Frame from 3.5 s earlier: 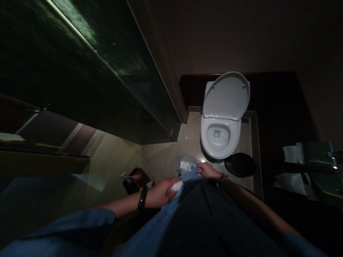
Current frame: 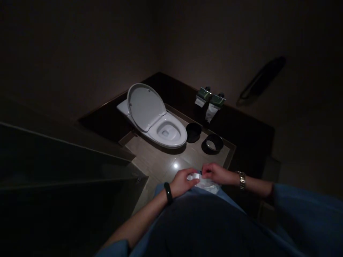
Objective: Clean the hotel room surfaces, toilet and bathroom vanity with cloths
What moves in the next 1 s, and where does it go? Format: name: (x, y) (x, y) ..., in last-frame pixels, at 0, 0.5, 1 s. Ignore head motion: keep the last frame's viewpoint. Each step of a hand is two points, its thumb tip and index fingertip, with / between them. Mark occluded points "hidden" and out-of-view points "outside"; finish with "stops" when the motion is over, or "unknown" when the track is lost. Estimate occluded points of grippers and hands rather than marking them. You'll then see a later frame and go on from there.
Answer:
folded white plastic bag: (204, 183) (209, 164) (203, 135)
left hand: (195, 181)/(193, 174) (206, 159)/(204, 157) (199, 135)/(203, 135)
right hand: (203, 174)/(206, 176) (209, 162)/(209, 165) (206, 132)/(208, 136)

